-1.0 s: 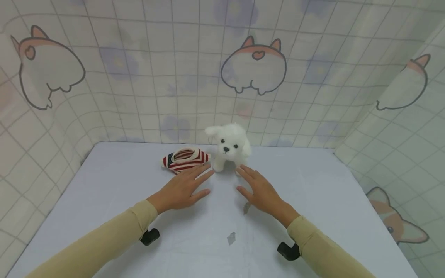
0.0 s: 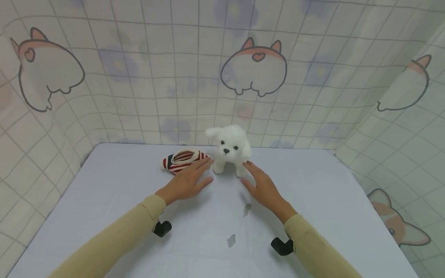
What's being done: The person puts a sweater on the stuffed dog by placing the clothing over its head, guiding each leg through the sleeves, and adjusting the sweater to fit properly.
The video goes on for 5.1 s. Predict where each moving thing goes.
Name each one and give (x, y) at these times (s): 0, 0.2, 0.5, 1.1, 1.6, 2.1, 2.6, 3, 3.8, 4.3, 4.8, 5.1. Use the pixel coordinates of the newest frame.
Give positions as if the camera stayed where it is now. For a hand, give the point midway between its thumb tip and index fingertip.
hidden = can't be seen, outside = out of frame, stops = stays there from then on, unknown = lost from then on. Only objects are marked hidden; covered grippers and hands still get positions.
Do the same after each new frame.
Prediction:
white stuffed dog: (230, 151) (230, 151) (230, 151) (230, 151) (230, 151) (230, 151) (231, 152) (229, 155) (227, 163) (228, 167) stops
left hand: (213, 168) (214, 167) (214, 164) (219, 159) (220, 156) (220, 156) (222, 158) (221, 161) (218, 167) (218, 172) stops

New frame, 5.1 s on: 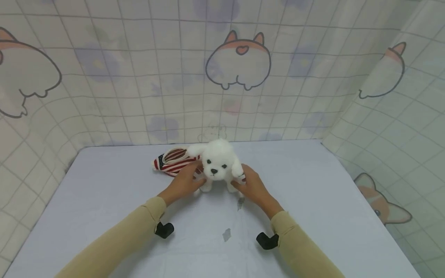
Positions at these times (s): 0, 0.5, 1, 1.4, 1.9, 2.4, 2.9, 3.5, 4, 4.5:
red and white striped sweater: (175, 161) (178, 161) (178, 161) (177, 162) (178, 159) (174, 152) (172, 142) (182, 135) (195, 131) (209, 132)
left hand: (206, 170) (192, 161) (188, 158) (187, 158) (180, 154) (177, 148) (174, 137) (183, 131) (195, 128) (209, 128)
right hand: (232, 173) (234, 172) (234, 170) (232, 170) (229, 169) (228, 167) (228, 164) (227, 161) stops

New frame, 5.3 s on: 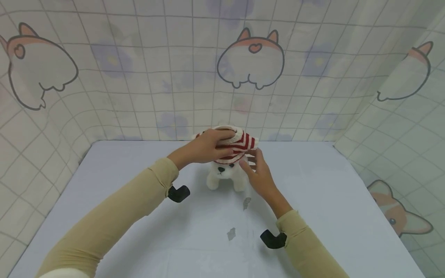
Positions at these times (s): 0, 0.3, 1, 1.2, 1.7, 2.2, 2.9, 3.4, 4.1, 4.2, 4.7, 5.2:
red and white striped sweater: (232, 143) (231, 143) (226, 143) (226, 143) (225, 144) (225, 148) (226, 150) (225, 157) (222, 164) (222, 164) (224, 166) (227, 163)
left hand: (234, 144) (234, 144) (217, 125) (215, 125) (219, 129) (217, 134) (217, 137) (215, 145) (211, 159) (211, 159) (211, 155) (214, 153)
right hand: (242, 151) (246, 141) (246, 136) (245, 133) (235, 127) (237, 135) (238, 138) (236, 147) (232, 162) (232, 162) (233, 160) (236, 157)

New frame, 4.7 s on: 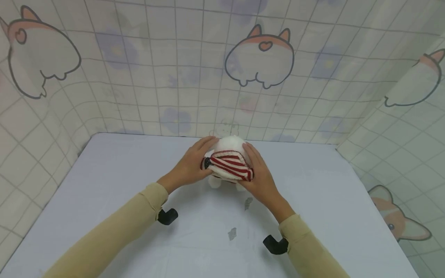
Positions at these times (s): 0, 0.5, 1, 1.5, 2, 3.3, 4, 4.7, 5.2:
white stuffed dog: (229, 162) (230, 163) (229, 168) (229, 171) (228, 171) (228, 169) (228, 167) (229, 166) (239, 162)
red and white striped sweater: (229, 165) (232, 163) (231, 157) (229, 159) (228, 159) (227, 159) (211, 169) (214, 167) (226, 162)
left hand: (216, 153) (219, 151) (219, 154) (222, 161) (220, 162) (218, 162) (215, 171) (216, 174) (218, 161)
right hand: (238, 160) (241, 156) (242, 155) (240, 161) (240, 163) (244, 167) (232, 151) (228, 155) (247, 154)

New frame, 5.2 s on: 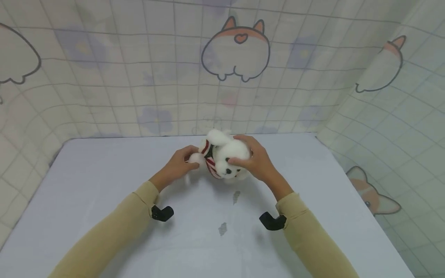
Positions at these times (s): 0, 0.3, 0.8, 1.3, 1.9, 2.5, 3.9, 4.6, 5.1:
white stuffed dog: (222, 158) (220, 161) (213, 173) (212, 174) (209, 177) (207, 180) stops
red and white striped sweater: (210, 158) (211, 161) (208, 172) (208, 171) (204, 175) (201, 178) (203, 174) (199, 175) (194, 179)
left hand: (202, 158) (199, 149) (203, 150) (199, 150) (201, 154) (198, 157) (204, 161) (203, 162) (193, 167)
right hand: (230, 149) (236, 156) (233, 159) (228, 155) (219, 157) (210, 163) stops

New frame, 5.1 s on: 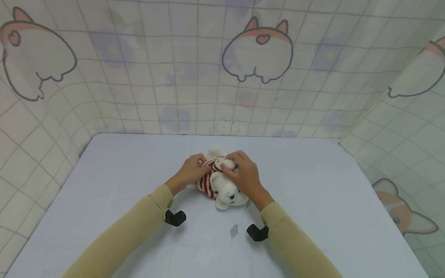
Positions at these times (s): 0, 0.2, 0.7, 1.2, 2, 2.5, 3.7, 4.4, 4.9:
white stuffed dog: (222, 181) (222, 181) (221, 181) (221, 181) (221, 182) (220, 181) (219, 177) (211, 174) (206, 168)
red and white striped sweater: (209, 178) (208, 179) (207, 180) (206, 180) (207, 181) (206, 179) (209, 166) (208, 161) (207, 160)
left hand: (209, 166) (209, 167) (209, 167) (207, 165) (211, 162) (207, 159) (198, 159) (206, 163) (202, 156)
right hand: (224, 161) (223, 161) (222, 163) (220, 162) (217, 163) (216, 162) (227, 152) (228, 156) (222, 162)

